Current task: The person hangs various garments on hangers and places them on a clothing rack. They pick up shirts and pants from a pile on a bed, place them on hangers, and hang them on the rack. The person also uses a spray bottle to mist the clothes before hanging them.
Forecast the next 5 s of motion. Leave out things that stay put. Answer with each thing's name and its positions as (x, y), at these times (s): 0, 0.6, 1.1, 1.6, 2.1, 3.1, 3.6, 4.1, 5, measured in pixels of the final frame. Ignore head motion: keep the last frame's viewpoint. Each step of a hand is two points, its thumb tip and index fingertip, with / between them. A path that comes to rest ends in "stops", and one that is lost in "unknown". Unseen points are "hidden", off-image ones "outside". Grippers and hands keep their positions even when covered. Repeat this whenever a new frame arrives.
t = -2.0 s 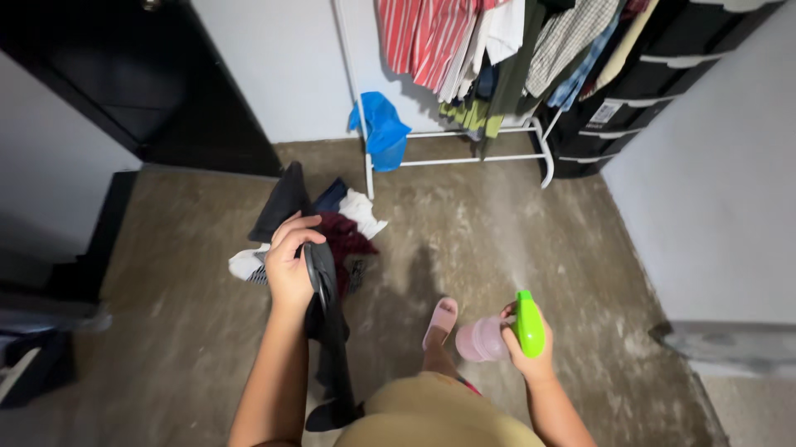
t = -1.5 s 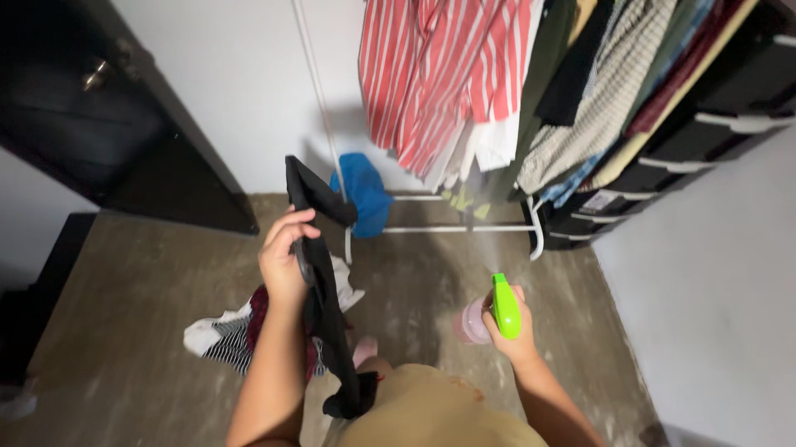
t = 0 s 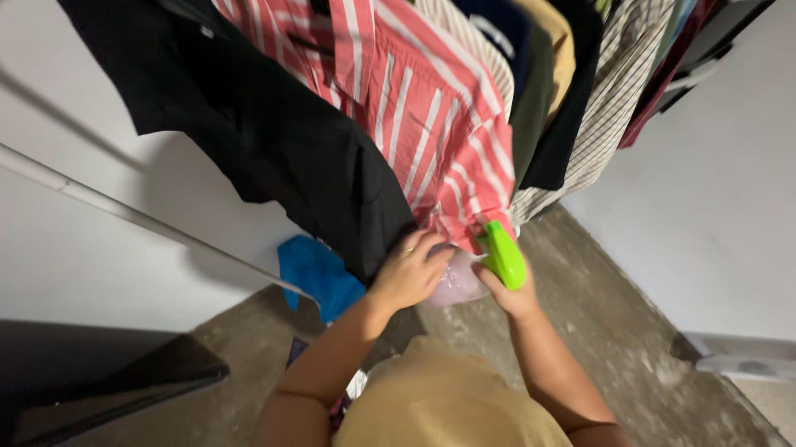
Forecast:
pink spray bottle with green trigger: (479, 269) (601, 364) (615, 393) (597, 335) (573, 328) (437, 250) (490, 284) (499, 248) outside
black garment on a hanger: (255, 130) (255, 130) (255, 130) (255, 130) (255, 130) (255, 130) (284, 56) (344, 15) hidden
red and white striped shirt: (417, 124) (493, 205) (476, 208) (459, 183) (479, 167) (481, 56) (416, 69) (436, 23) hidden
left hand: (441, 254)/(438, 230) (447, 335)/(445, 316) (460, 339)/(449, 336) (424, 299)/(415, 287) (426, 312)/(418, 288) (342, 233)/(337, 222) outside (367, 220)/(346, 226) outside
right hand: (479, 275)/(489, 235) (629, 382)/(647, 335) (648, 422)/(658, 371) (595, 345)/(612, 304) (575, 325)/(599, 284) (410, 232)/(421, 203) (475, 274)/(476, 244) (498, 248)/(482, 226) outside

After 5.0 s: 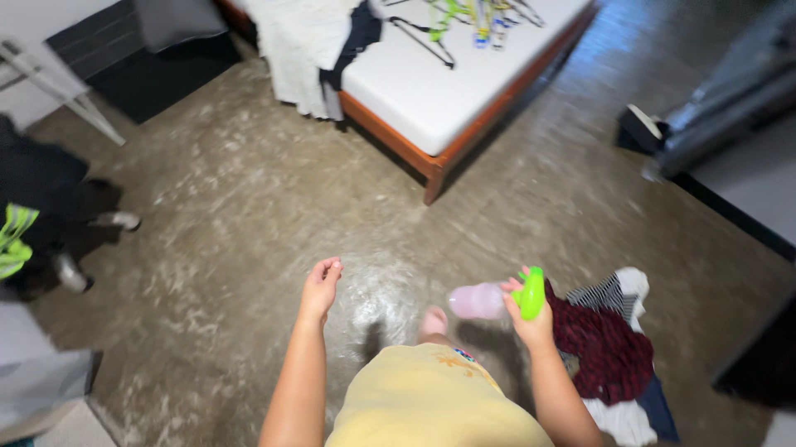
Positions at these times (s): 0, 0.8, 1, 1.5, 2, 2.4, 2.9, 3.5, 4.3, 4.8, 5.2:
pink spray bottle with green trigger: (500, 299) outside outside outside outside outside stops
white patterned polo shirt: (302, 43) (302, 43) (302, 43) (302, 43) (302, 43) (302, 43) (322, 50) (318, 52) outside outside outside
lime green plastic hanger: (442, 22) (442, 22) (442, 22) (442, 22) (442, 22) (442, 22) (455, 11) (436, 16) outside outside outside
left hand: (340, 264)/(342, 260) (281, 147)/(282, 148) (265, 108)/(266, 112) (282, 22)/(283, 26) (324, 4)/(325, 8) (342, 3)/(336, 5) (337, 3)/(331, 0) outside outside outside outside
right hand: (506, 296)/(515, 280) (409, 129)/(415, 121) (403, 89)/(413, 82) (422, 20)/(434, 17) (412, 52)/(413, 85) (412, 32)/(418, 44) (441, 32)/(450, 34) (424, 24)/(440, 29) outside outside outside

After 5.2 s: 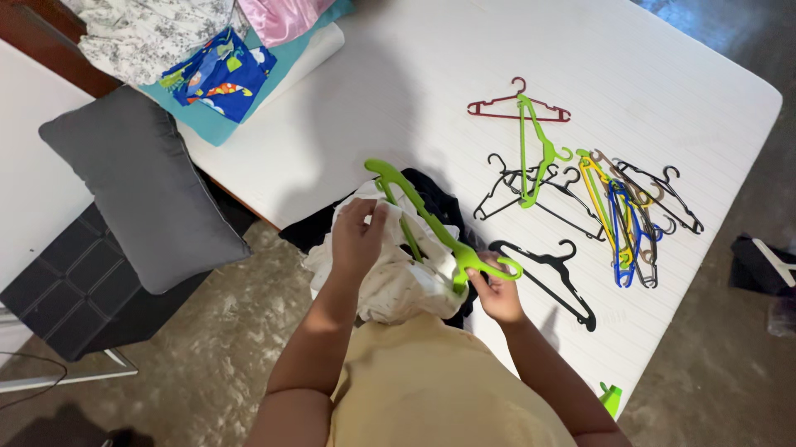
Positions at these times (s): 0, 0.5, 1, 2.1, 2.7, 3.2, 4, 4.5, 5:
white patterned polo shirt: (396, 271) (395, 256) (402, 253) (395, 256) (404, 265) (405, 262) (404, 267) (407, 263) (406, 250)
lime green plastic hanger: (435, 233) (435, 239) (435, 236) (427, 254) (431, 244) (441, 233) (433, 246) (453, 245) (475, 250)
left hand: (384, 209)/(385, 211) (393, 201)/(397, 205) (399, 188)/(405, 191) (404, 211)/(412, 219) (407, 228)/(423, 217) (418, 217)/(425, 207) (394, 207)/(399, 202) (409, 218)/(408, 202) (456, 253)/(456, 233)
right hand: (470, 270)/(467, 265) (454, 282)/(458, 276) (450, 257)/(453, 250) (483, 297)/(488, 265) (430, 247)/(433, 245) (438, 232)/(432, 219) (434, 252)/(435, 251) (438, 261)/(438, 244) (476, 258)/(472, 251)

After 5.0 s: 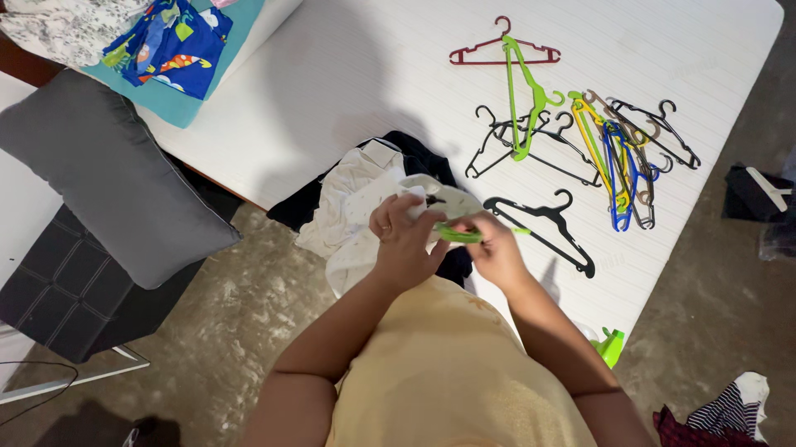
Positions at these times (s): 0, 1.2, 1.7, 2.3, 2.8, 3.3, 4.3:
white patterned polo shirt: (392, 236) (420, 233) (418, 236) (419, 242) (425, 242) (426, 246) (434, 238)
lime green plastic hanger: (460, 233) (495, 241) (492, 235) (488, 243) (477, 248) (476, 253) (482, 251)
left hand: (443, 236)/(440, 216) (469, 246)/(474, 230) (469, 249)/(474, 238) (466, 259)/(472, 249) (455, 267)/(468, 255) (457, 273)/(470, 261) (473, 269)/(467, 255)
right hand: (464, 237)/(460, 231) (487, 249)/(488, 242) (485, 252)/(484, 240) (487, 250)/(490, 244) (476, 257)/(478, 250) (476, 261)/(477, 260) (478, 252)/(476, 251)

